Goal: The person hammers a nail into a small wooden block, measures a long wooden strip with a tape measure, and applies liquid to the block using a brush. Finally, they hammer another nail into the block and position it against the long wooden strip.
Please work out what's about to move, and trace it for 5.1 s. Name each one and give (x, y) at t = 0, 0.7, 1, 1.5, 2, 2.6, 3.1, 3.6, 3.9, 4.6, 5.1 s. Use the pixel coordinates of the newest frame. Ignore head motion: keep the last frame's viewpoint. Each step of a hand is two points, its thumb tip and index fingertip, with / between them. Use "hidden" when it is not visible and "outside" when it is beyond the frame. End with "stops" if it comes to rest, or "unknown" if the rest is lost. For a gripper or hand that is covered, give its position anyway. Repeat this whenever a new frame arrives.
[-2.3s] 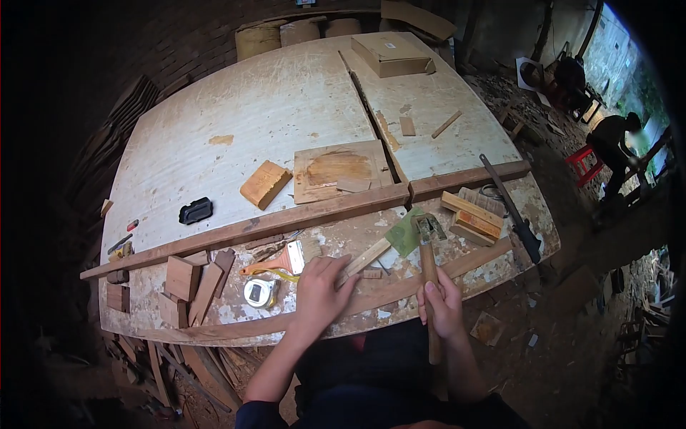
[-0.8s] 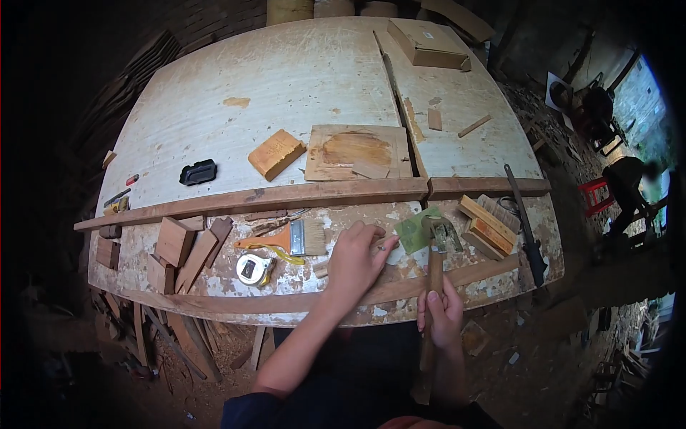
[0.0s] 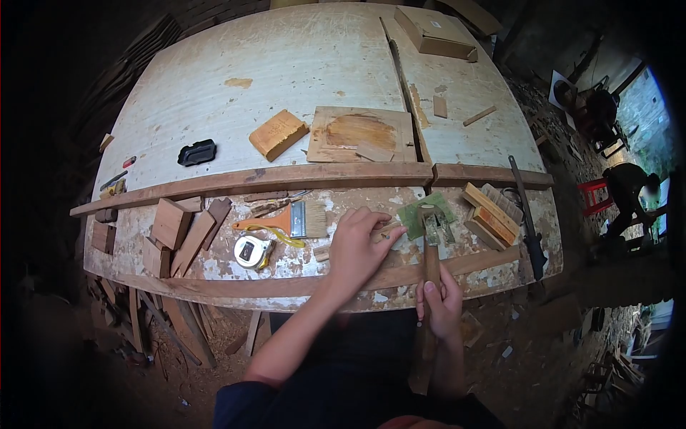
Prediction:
claw hammer with wooden handle: (432, 266) (422, 269) (422, 269) (426, 267) (421, 265) (421, 264) (420, 263) (418, 261) (417, 261) (410, 256) (408, 256)
short pale wooden stick: (379, 233) (319, 251) (317, 252) (367, 238) (354, 214) (344, 216) (344, 216) (344, 216) (341, 213) (320, 233) (307, 239)
tiny wooden block: (374, 251) (374, 251) (374, 251) (374, 251) (374, 251) (371, 268) (371, 273) (362, 260) (337, 231) (324, 242) (308, 252)
left hand: (401, 233)/(386, 220) (395, 225)/(384, 206) (395, 234)/(380, 208) (360, 263)/(357, 245) (364, 258)/(366, 238) (364, 270)/(357, 262) (364, 273)/(367, 261) (349, 264)/(352, 251) (326, 237)/(329, 220) (302, 246)/(306, 232) (289, 256)/(287, 241)
right hand: (425, 282)/(423, 259) (421, 282)/(413, 265) (420, 282)/(413, 262) (422, 280)/(415, 258) (417, 279)/(412, 257) (417, 277)/(411, 256) (416, 277)/(411, 255) (415, 275)/(408, 255) (414, 277)/(406, 257) (407, 275)/(401, 255) (406, 273)/(402, 250)

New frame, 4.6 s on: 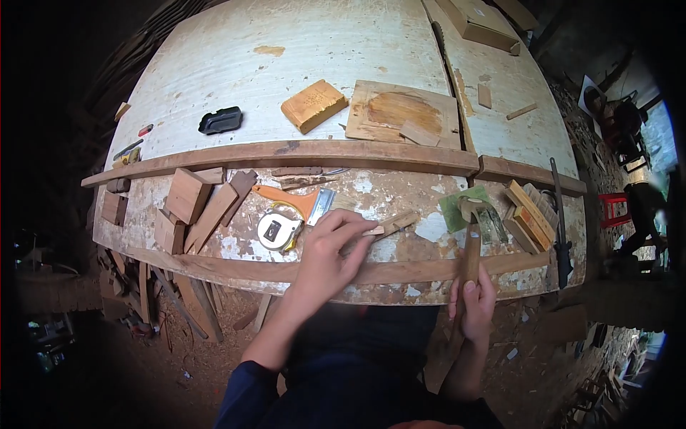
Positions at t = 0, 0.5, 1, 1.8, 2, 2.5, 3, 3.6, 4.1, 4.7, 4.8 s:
claw hammer with wooden handle: (472, 257) (470, 258) (467, 261) (464, 259) (464, 259) (463, 260) (408, 282) (408, 282) (408, 273) stops
short pale wooden stick: (388, 226) (374, 232) (395, 216) (390, 215) (388, 216) (385, 216) (378, 215) (366, 222) (360, 224) stops
tiny wooden block: (374, 231) (356, 239) (385, 221) (379, 220) (378, 219) (374, 220) (368, 221) stops
left hand: (366, 239)/(373, 224) (349, 248)/(351, 232) (376, 231)/(380, 218) (369, 228)/(371, 214) (368, 229)/(371, 214) (369, 229)/(366, 207) (366, 230)/(363, 197) (364, 231)/(353, 192) (362, 233)/(349, 192) stops
right hand: (469, 277)/(461, 255) (470, 276)/(461, 250) (464, 277)/(460, 250) (461, 275)/(456, 251) (461, 275)/(456, 251) (459, 279)/(455, 252) (409, 303)/(399, 274) (411, 312)/(394, 278) (413, 293)/(398, 270) stops

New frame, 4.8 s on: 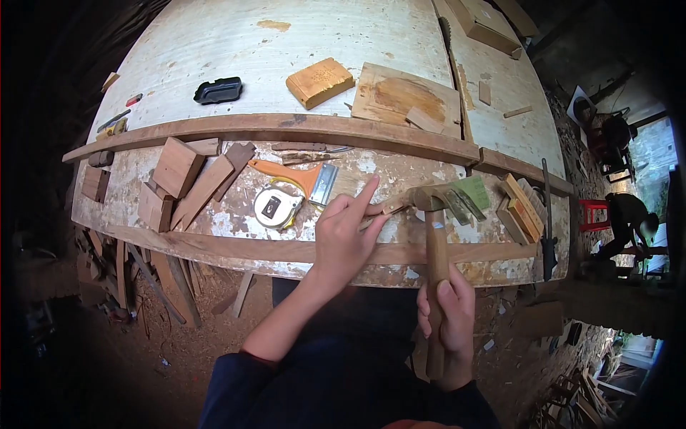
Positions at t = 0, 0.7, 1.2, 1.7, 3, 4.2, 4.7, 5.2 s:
claw hammer with wooden handle: (437, 257) (427, 260) (488, 264) (512, 297) (451, 236) (435, 233) (436, 232) (455, 236)
short pale wooden stick: (384, 208) (377, 210) (390, 204) (387, 203) (391, 198) (393, 203) (390, 202) (369, 204)
tiny wooden block: (392, 205) (387, 205) (383, 205) (382, 204) (382, 205) (383, 205) (380, 205) (365, 205)
left hand: (385, 217)/(378, 174) (384, 220)/(373, 173) (376, 223)/(363, 173) (374, 223)/(355, 167) (381, 215)/(374, 201) (373, 215)/(382, 203) (372, 215)/(377, 207) (425, 324)/(422, 304)
right hand: (447, 278)/(424, 254) (436, 283)/(415, 257) (485, 306)/(462, 254) (491, 343)/(457, 282) (455, 251)/(438, 225) (430, 250)/(426, 225) (432, 249)/(426, 227) (461, 242)/(448, 217)

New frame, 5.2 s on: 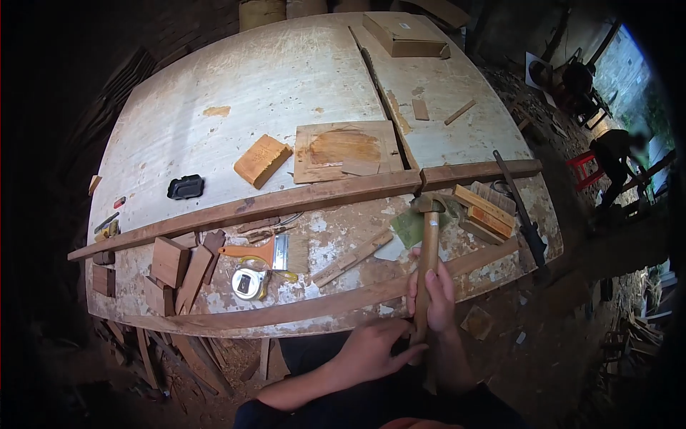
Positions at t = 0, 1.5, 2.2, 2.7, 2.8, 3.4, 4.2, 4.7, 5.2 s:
claw hammer with wooden handle: (428, 263) (240, 209) (209, 204) stops
yellow and white tape measure: (249, 284) (249, 284) (249, 284) (238, 280) (247, 289) (324, 328) (328, 359) (290, 343) (195, 367)
left hand: (419, 346)/(411, 331) (218, 258)/(238, 243) (173, 294)/(172, 276) (257, 294)/(219, 260) (266, 304)/(226, 267) (332, 352)/(312, 299) (338, 387)/(339, 311) (305, 362)/(300, 324) (182, 372)/(193, 356)
right hand: (431, 268)/(417, 249) (410, 285)/(406, 255) (410, 283)/(403, 260) (401, 287)/(394, 265) (397, 290)/(389, 270) (354, 334)/(350, 298) (351, 348)/(353, 348) (483, 283)/(472, 302) (567, 256)/(555, 265)

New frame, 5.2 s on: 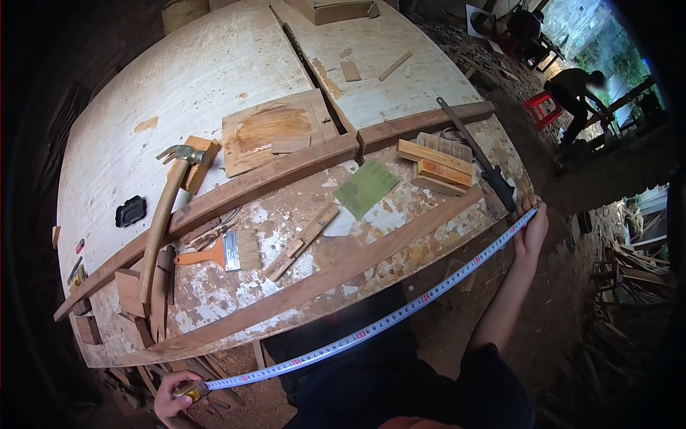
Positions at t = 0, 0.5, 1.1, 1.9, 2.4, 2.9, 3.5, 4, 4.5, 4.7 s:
yellow and white tape measure: (193, 391) (177, 397) (170, 385) (93, 360) (89, 358) (88, 356) (83, 356) (81, 355) (78, 359) (75, 367)
left hand: (187, 398)/(194, 378) (169, 401)/(186, 388) (158, 382)/(176, 373) (93, 358)/(108, 354) (88, 354)/(96, 352) (85, 349)/(94, 352) (81, 347)/(91, 351) (81, 348)/(91, 350) (79, 351)/(89, 350) (74, 363)/(88, 355)
right hand: (541, 193)/(532, 203) (513, 184)/(505, 199) (483, 171)/(483, 186) (357, 207)/(375, 222) (307, 221)/(334, 227) (297, 225)/(325, 228) (272, 232)/(299, 240) (268, 234)/(294, 241) (253, 242)/(280, 255) (238, 255)/(269, 268)

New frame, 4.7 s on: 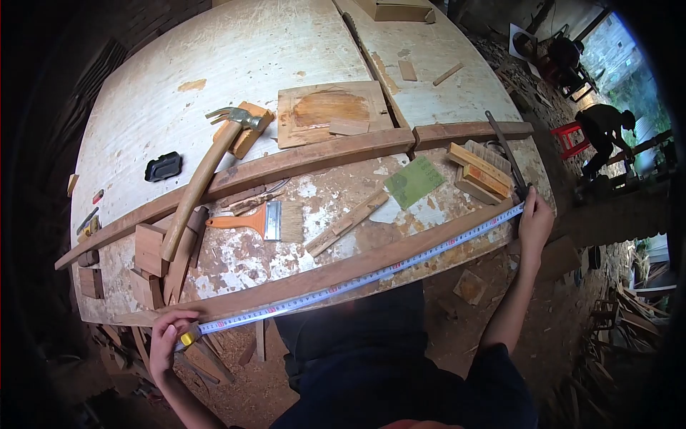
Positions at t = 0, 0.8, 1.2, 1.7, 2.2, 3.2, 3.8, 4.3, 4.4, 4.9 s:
short pale wooden stick: (347, 223) (347, 223) (347, 223) (347, 223) (347, 223) (228, 234) (193, 199) (173, 209) stops
yellow and white tape measure: (188, 337) (201, 351) (203, 356) (196, 361) (205, 360) (149, 344) (140, 339) (138, 335) (138, 337) (149, 345)
long thin wooden strip: (327, 276) (306, 281) (292, 296) (244, 235) (267, 119) (162, 156) stops
stack of wooden blocks: (482, 173) (482, 173) (482, 173) (482, 173) (482, 173) (482, 173) (482, 173) (336, 185) (315, 192) (240, 246)
left hand: (173, 328)/(194, 313) (189, 351)/(197, 308) (188, 355)/(204, 322) (182, 367)/(199, 330) (191, 361)/(207, 331) (136, 342)/(156, 325) (127, 337)/(147, 319) (125, 333)/(147, 313) (125, 335)/(146, 314) (135, 344)/(163, 320)
right hand: (532, 188)/(530, 201) (418, 257)/(425, 231) (416, 261)/(423, 243) (421, 204)/(433, 187) (380, 97)/(382, 79) (226, 241)/(222, 223) (218, 186)/(209, 166) (348, 223)/(371, 149) (327, 232)/(358, 161) (265, 275)/(266, 206)

